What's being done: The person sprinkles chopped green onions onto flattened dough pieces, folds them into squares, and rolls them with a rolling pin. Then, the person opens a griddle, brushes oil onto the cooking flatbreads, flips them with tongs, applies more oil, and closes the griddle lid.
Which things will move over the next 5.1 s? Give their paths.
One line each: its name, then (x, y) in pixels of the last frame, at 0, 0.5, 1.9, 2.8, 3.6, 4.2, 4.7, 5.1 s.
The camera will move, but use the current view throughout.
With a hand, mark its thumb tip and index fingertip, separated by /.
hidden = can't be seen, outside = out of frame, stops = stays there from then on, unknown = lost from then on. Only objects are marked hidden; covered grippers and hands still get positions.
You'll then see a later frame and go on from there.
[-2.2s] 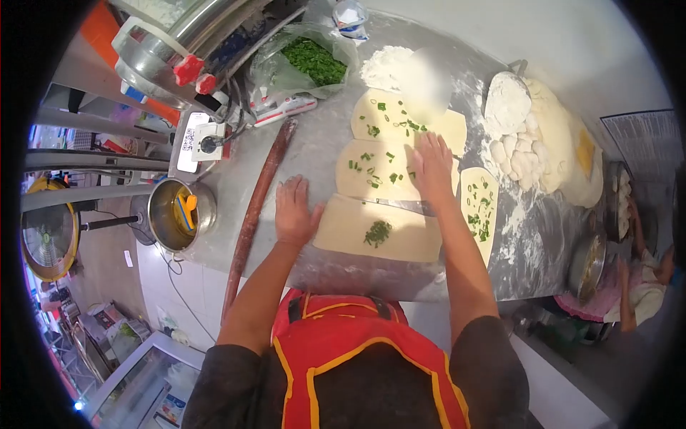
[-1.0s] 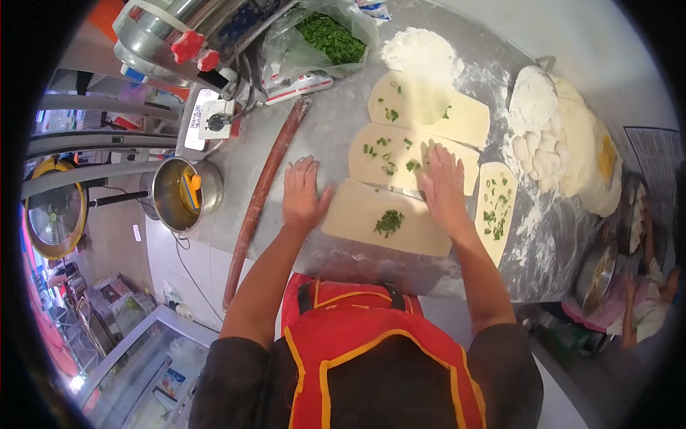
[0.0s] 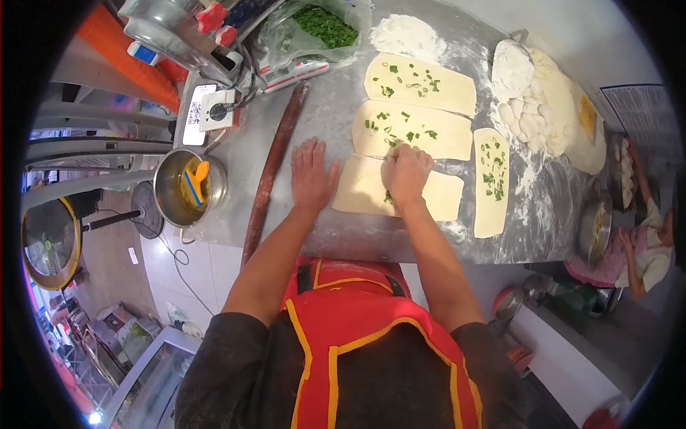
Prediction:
small bunch of chopped green onions: (388, 197) (388, 197) (387, 184) (380, 188) (387, 191) (393, 196) (398, 200) (422, 205)
left hand: (337, 163)/(322, 144) (338, 163)/(322, 143) (338, 164)/(323, 144) (329, 177)/(327, 162) (337, 173)/(337, 168) (361, 202)/(371, 192) (361, 198)/(377, 187) (407, 179)/(420, 177)
right hand: (391, 155)/(398, 153) (429, 129)/(430, 125) (364, 207)/(385, 181) (380, 215)/(393, 189) (366, 234)/(372, 204) (389, 222)/(401, 197) (393, 236)/(401, 211) (449, 225)/(450, 208)

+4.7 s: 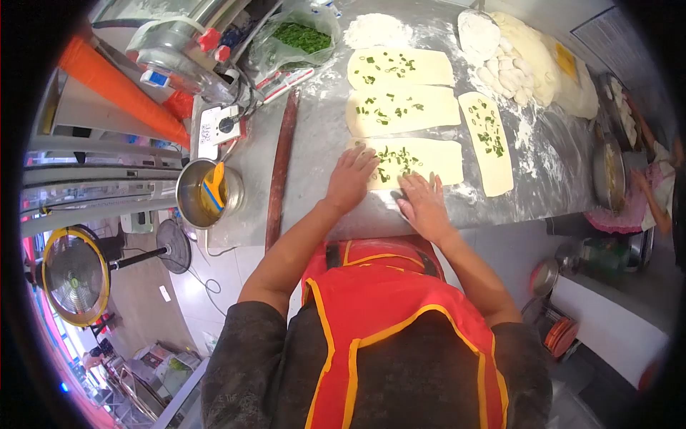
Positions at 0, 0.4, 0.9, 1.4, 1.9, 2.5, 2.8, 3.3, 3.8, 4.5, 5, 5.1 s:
flat dough sheet with green onions: (405, 163) (405, 163) (405, 163) (405, 163) (405, 167) (389, 162) (387, 163) (395, 164) (400, 167) (364, 161) stops
small bunch of chopped green onions: (394, 162) (418, 161) (418, 161) (418, 161) (418, 161) (418, 161) (418, 161) (418, 161) (418, 161) hidden hidden hidden
left hand: (364, 173)/(376, 159) (403, 148)/(414, 143) (398, 160)/(414, 157) (445, 142)/(451, 139) (446, 144)/(448, 142) (390, 137)/(397, 138) (376, 128)/(385, 124) (412, 136)/(417, 132) (411, 143)/(415, 140) (341, 140)/(349, 127) (339, 187)/(336, 169) (336, 180)/(331, 161)
right hand: (401, 201)/(403, 177) (453, 182)/(451, 168) (414, 192)/(414, 174) (465, 187)/(471, 178) (462, 182)/(464, 178) (402, 182)/(405, 165) (383, 182)/(399, 148) (398, 182)/(408, 157) (422, 179)/(434, 174) (364, 180)/(365, 165) (343, 167)/(341, 141) (341, 165)/(341, 138)

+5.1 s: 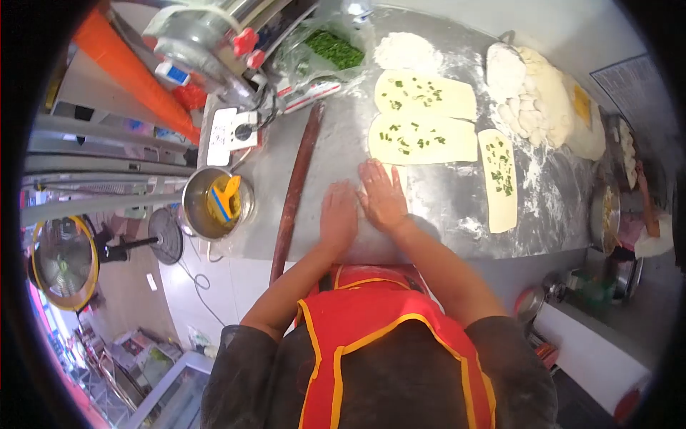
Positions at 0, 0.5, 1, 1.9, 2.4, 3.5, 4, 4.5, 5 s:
flat dough sheet with green onions: (422, 140) (422, 140) (429, 145) (409, 143) (406, 139) (399, 136) (391, 129) stops
flat dough sheet with green onions: (426, 95) (426, 95) (426, 95) (426, 95) (426, 95) (422, 100) (414, 96) (406, 91) (410, 95)
left hand: (353, 207)/(351, 187) (453, 133)/(454, 128) (468, 122)/(469, 122) (421, 113)/(422, 112) (439, 133)/(429, 125) (406, 114)/(406, 103) (434, 128)/(435, 121) (423, 110)/(420, 91) (431, 111)/(422, 93)
right hand: (360, 192)/(363, 165) (470, 164)/(475, 160) (474, 156)/(478, 154) (408, 147)/(420, 121) (434, 131)/(436, 130) (468, 99)/(476, 99) (450, 84)/(452, 83) (425, 81)/(422, 68) (436, 91)/(447, 78)

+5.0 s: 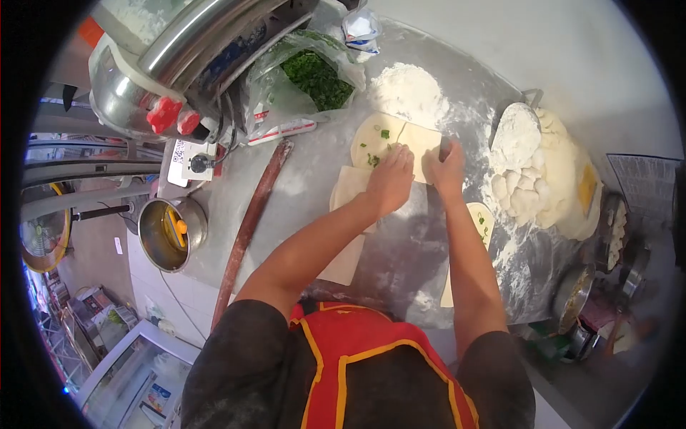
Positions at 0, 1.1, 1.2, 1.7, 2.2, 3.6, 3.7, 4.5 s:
flat dough sheet with green onions: (343, 262) (343, 262) (343, 262) (343, 262) (343, 262) (337, 261) (336, 262) (366, 126)
flat dough sheet with green onions: (352, 193) (352, 193) (352, 193) (352, 193) (360, 202) (362, 131) (362, 131) hidden
flat dough sheet with green onions: (397, 147) (379, 141) (377, 140) (359, 132) (355, 153) (355, 153) (355, 153) hidden
left hand: (412, 178)/(409, 153) (367, 139)/(355, 128) (366, 137)/(352, 127) (347, 135)/(335, 129) (349, 198)/(339, 194) (326, 265)/(316, 251) (325, 267)/(314, 252) (345, 235)/(344, 215)
right hand: (427, 152)/(445, 138) (381, 143)/(392, 145) (382, 145)/(395, 145) (370, 141)/(382, 133) (366, 200)/(370, 190) (344, 274)/(350, 265) (343, 275)/(349, 264) (459, 273)/(466, 268)

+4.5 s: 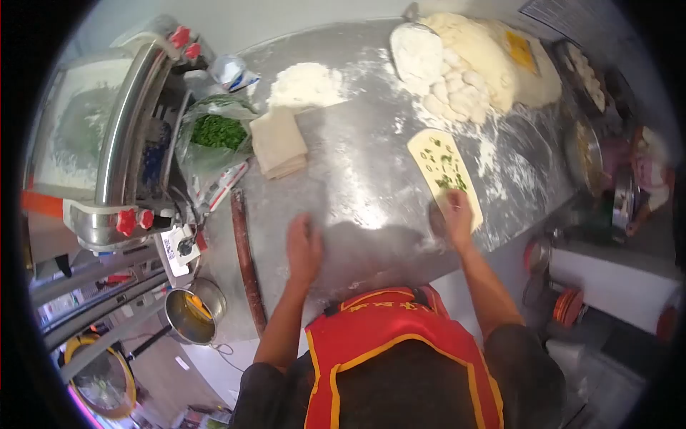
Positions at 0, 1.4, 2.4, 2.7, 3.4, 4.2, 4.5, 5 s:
flat dough sheet with green onions: (446, 180) (433, 171) (430, 156) (428, 152) (431, 155) (471, 217) (401, 239) (420, 206)
left hand: (317, 231)/(306, 215) (434, 184)/(429, 179) (445, 182)/(437, 177) (431, 146)/(420, 144) (440, 155)/(428, 149) (474, 221)/(464, 213) (397, 242)/(386, 236) (301, 253)/(274, 265)
right hand: (445, 201)/(449, 193) (473, 179)/(467, 167) (473, 166)/(468, 160) (449, 138)/(445, 128) (452, 148)/(456, 137) (490, 208)/(492, 198) (427, 231)/(428, 210) (444, 209)/(448, 195)

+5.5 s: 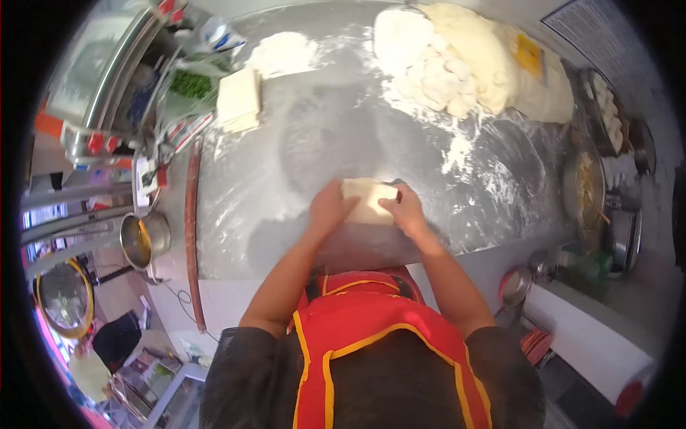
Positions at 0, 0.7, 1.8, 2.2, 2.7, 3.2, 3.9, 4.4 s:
flat dough sheet with green onions: (370, 202) (425, 179) (374, 207) (342, 199) (332, 198) (330, 202) (326, 219) (329, 220)
long wooden rolling pin: (192, 233) (192, 233) (192, 233) (192, 233) (192, 233) (197, 233) (231, 237) (328, 226)
left hand: (353, 199)/(342, 187) (413, 171)/(403, 148) (357, 206)/(352, 191) (346, 211)/(343, 180) (341, 218)/(344, 203) (202, 279)/(186, 271) (234, 300)/(225, 300) (278, 252)/(262, 240)
right hand: (380, 200)/(389, 193) (439, 182)/(447, 173) (383, 202)/(388, 188) (343, 171)/(341, 164) (321, 182)/(317, 186) (328, 212)/(324, 185) (321, 230)/(310, 205) (406, 216)/(402, 193)

